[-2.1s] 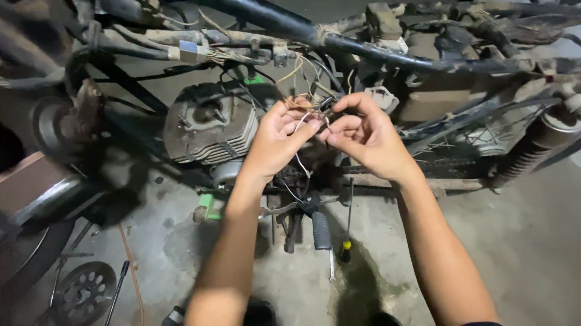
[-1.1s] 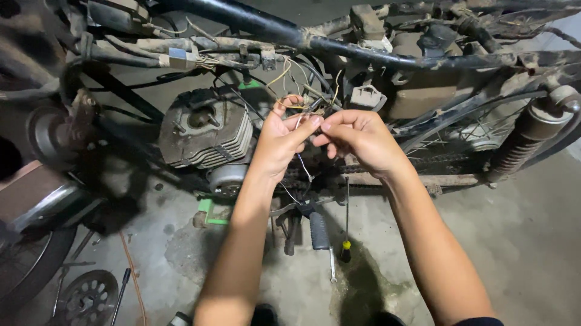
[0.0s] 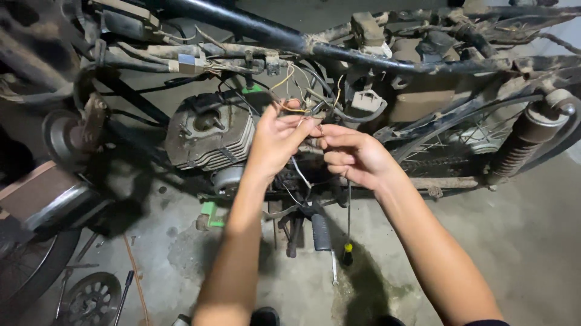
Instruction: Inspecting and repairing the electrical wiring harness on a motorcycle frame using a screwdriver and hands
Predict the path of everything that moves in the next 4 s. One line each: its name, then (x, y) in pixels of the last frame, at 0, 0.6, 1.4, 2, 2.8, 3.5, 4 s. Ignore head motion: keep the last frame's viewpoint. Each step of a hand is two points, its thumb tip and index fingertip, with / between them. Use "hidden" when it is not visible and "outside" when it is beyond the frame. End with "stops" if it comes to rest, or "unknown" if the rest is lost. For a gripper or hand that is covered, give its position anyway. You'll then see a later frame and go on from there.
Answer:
left hand: (313, 121)/(298, 106) (319, 138)/(320, 129) (335, 142)/(338, 117) (332, 128)/(332, 119) (325, 122)/(329, 119) (321, 121)/(328, 120) (318, 124)/(325, 123)
right hand: (327, 139)/(309, 130) (338, 130)/(326, 131) (354, 119)/(348, 116) (343, 136)/(341, 120) (338, 125)/(328, 124) (343, 126)/(329, 130) (337, 130)/(328, 125)

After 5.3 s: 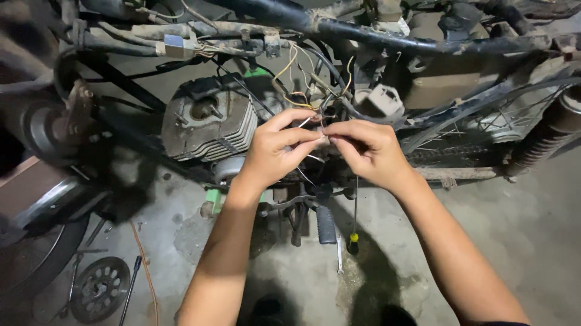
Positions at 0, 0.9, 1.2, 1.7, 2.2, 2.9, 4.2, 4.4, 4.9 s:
small black electrical module with wire leads: (382, 101) (386, 100) (386, 100) (379, 107) (377, 113) (380, 112) (372, 106) (373, 105) (373, 163)
left hand: (318, 138)/(322, 136) (333, 125)/(329, 115) (336, 123)/(328, 115) (329, 129)/(323, 125) (317, 139)/(322, 135) (317, 138)/(315, 130) (332, 135)/(331, 133) (331, 137)/(329, 138) (336, 138)/(333, 134)
right hand: (334, 134)/(322, 131) (343, 128)/(335, 126) (344, 121)/(339, 116) (336, 126)/(332, 120) (333, 144)/(333, 148) (336, 139)/(331, 141) (342, 128)/(339, 127) stops

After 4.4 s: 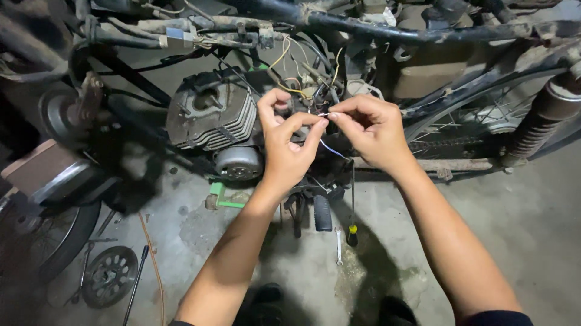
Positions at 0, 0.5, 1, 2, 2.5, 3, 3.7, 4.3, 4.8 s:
small black electrical module with wire leads: (362, 90) (362, 144) (363, 194) (336, 206) (341, 202) (331, 197) (340, 199) (343, 204) (338, 200)
left hand: (323, 120)/(321, 120) (328, 121)/(326, 118) (326, 124)/(325, 122) (307, 120)/(311, 118) (306, 123)/(311, 118) (306, 129)/(306, 122) (315, 120)/(316, 122) (312, 126)/(313, 129) (306, 126)/(308, 123)
right hand: (332, 114)/(330, 111) (336, 113)/(333, 116) (337, 133)/(334, 131) (316, 133)/(310, 118) (322, 126)/(315, 124) (308, 123)/(302, 122) (323, 131)/(323, 117) (322, 136)/(318, 124) (319, 138)/(315, 129)

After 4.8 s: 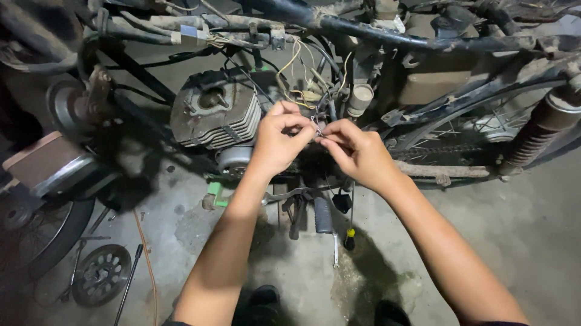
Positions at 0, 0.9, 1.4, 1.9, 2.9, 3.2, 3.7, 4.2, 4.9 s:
small black electrical module with wire leads: (342, 203) (332, 189) (343, 177) (341, 182) (333, 185) (334, 182) (340, 173) (336, 175) (337, 179)
left hand: (312, 128)/(314, 126) (310, 118)/(313, 116) (313, 121)/(313, 120) (317, 117)/(317, 117) (318, 121)/(326, 114) (325, 121)/(330, 115) (329, 117)/(331, 118) (319, 122)/(323, 117) (320, 128)/(323, 117)
right hand: (325, 140)/(321, 131) (322, 127)/(326, 119) (319, 121)/(319, 123) (321, 123)/(321, 121) (331, 131)/(327, 127) (330, 133)/(327, 129) (331, 137)/(329, 134) (330, 127)/(324, 124) (332, 131)/(329, 124)

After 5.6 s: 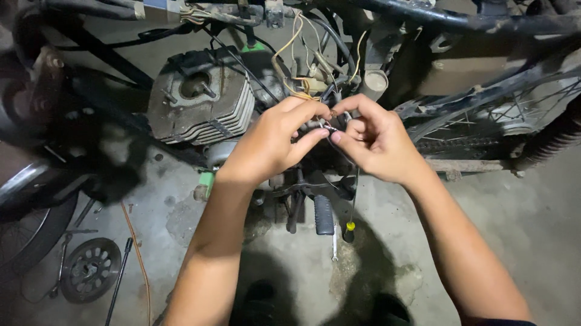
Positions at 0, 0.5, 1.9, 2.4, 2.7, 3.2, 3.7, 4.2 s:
small black electrical module with wire leads: (346, 188) (333, 210) (329, 225) (337, 233) (335, 227) (349, 228) (353, 220) (344, 214)
left hand: (322, 129)/(329, 114) (313, 113)/(317, 104) (312, 139)/(319, 124) (301, 139)/(304, 127) (313, 168)/(313, 158) (319, 118)/(321, 110) (326, 117)/(330, 113) (308, 112)/(313, 106)
right hand: (339, 133)/(333, 116) (324, 112)/(320, 128) (391, 154)/(392, 148) (320, 113)/(311, 144) (315, 115)/(298, 115) (335, 128)/(322, 124) (341, 134)/(339, 108) (343, 108)/(338, 106)

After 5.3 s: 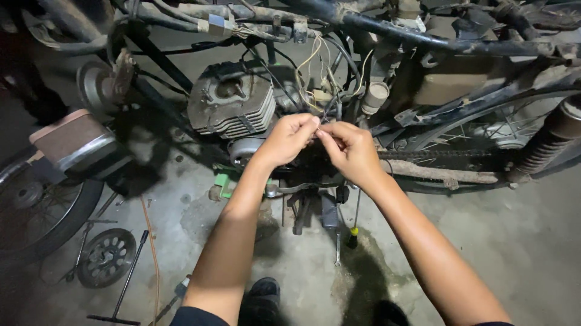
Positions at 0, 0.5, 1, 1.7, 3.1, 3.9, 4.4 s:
small black electrical module with wire leads: (342, 194) (344, 206) (328, 249) (370, 202) (417, 163) (377, 162) (376, 157)
left hand: (318, 118)/(317, 134) (305, 121)/(309, 118) (344, 205)/(356, 188) (311, 104)/(314, 99) (294, 127)/(306, 107) (365, 115)/(372, 104) (363, 124)/(348, 102)
right hand: (319, 133)/(314, 131) (334, 138)/(327, 142) (376, 122)/(370, 120) (370, 169)/(347, 174) (413, 116)/(396, 130) (381, 118)/(368, 131) (383, 114)/(374, 122)

